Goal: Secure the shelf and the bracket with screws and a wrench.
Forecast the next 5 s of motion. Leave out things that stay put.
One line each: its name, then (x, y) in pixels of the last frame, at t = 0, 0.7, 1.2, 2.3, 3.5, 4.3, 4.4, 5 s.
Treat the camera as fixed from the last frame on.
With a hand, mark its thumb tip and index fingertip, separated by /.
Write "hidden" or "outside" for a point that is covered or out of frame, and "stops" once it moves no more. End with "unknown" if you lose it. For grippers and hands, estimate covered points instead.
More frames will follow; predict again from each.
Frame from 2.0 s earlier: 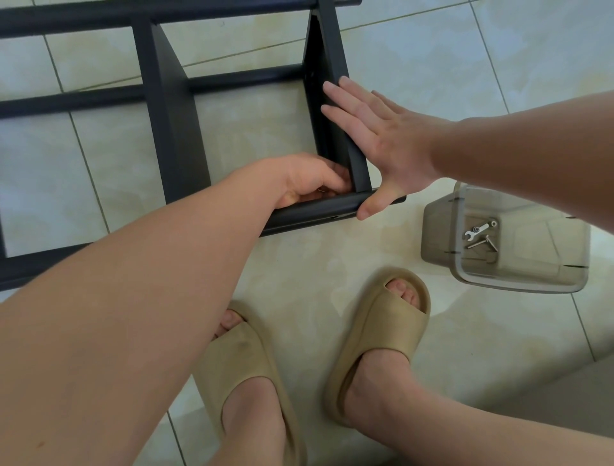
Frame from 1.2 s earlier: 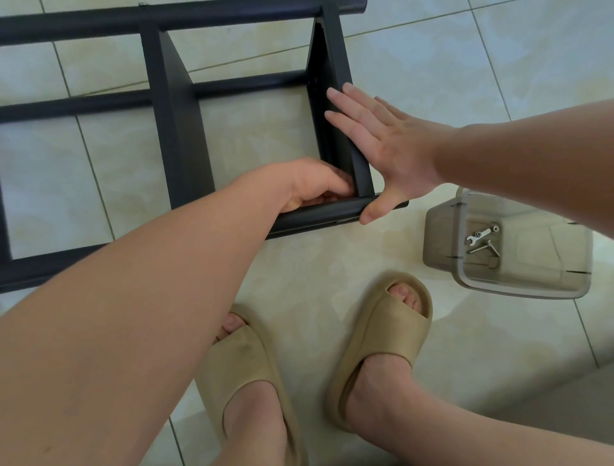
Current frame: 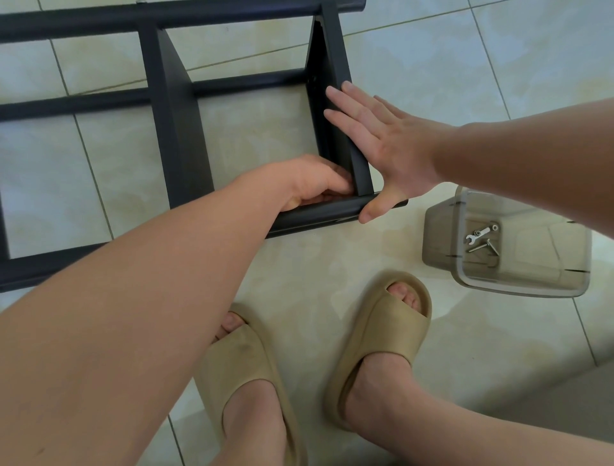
black corner shelf rack: (178, 122) (178, 122) (178, 122) (174, 199) (131, 83) (171, 140) stops
silver screw: (478, 248) (478, 248) (478, 248) (478, 248) (478, 248) (478, 248) (475, 250) (520, 244)
left hand: (347, 200)/(359, 195) (349, 198)/(352, 196) (344, 186)/(355, 181) outside/(320, 60) (561, 151)/(548, 36) (473, 293)/(470, 273) (462, 290)/(467, 271) (485, 281)/(487, 270)
right hand: (353, 223)/(325, 108) (354, 223)/(324, 108) (353, 221)/(323, 109) (480, 92)/outside (571, 201)/(599, 100) (512, 260)/(494, 247) (498, 255)/(484, 240) (531, 237)/(523, 235)

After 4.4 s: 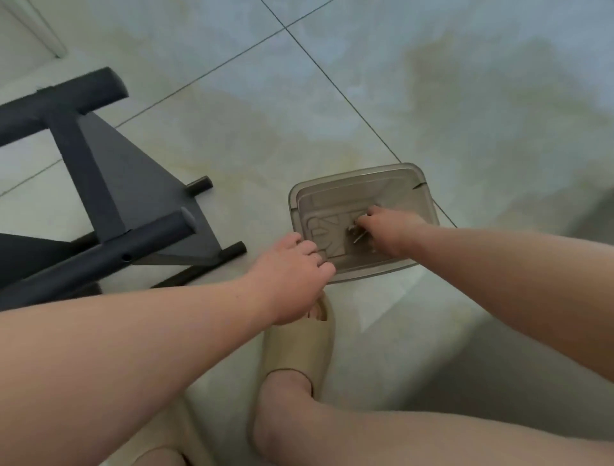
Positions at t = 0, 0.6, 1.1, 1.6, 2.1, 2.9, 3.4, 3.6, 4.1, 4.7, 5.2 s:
black corner shelf rack: (29, 259) (29, 259) (29, 259) outside outside outside outside outside outside outside outside
silver screw: (360, 237) (331, 234) (257, 226) (86, 295) (124, 243) (141, 261) (126, 269) (125, 266) (132, 260) (139, 254) hidden
left hand: (319, 288)/(325, 268) (317, 278)/(327, 264) (112, 272)/(138, 278) outside (74, 223)/(78, 254) (116, 222)/(136, 254) (115, 222)/(140, 248) (114, 224)/(129, 247) (111, 225)/(135, 246) (115, 226)/(125, 263) (94, 198)/(57, 233)
right hand: (374, 236)/(363, 225) (378, 213)/(376, 213) (264, 217)/(270, 223) (103, 287)/(85, 299) (131, 242)/(143, 246) (156, 262)/(164, 267) (132, 275)/(143, 279) (120, 273)/(136, 272) (110, 260)/(129, 264) (128, 243)/(140, 215) (120, 212)/(142, 197)

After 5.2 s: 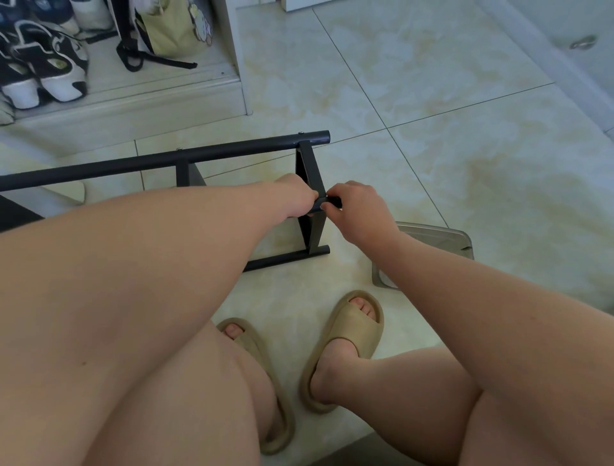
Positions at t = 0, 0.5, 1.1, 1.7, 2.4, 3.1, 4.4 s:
small metal nut: hidden hidden hidden (406, 268) (403, 193) (325, 169) hidden
left hand: (312, 192)/(302, 201) (384, 194)/(386, 200) (401, 288)/(394, 277) (401, 292)/(392, 284) (352, 225)/(347, 244) (279, 188)/(304, 184) (311, 222)/(311, 224)
right hand: (328, 201)/(331, 198) (415, 214)/(409, 197) (426, 260)/(419, 256) (413, 265)/(412, 259) (406, 196)/(407, 192) (324, 168)/(325, 168) (323, 244)/(333, 214)

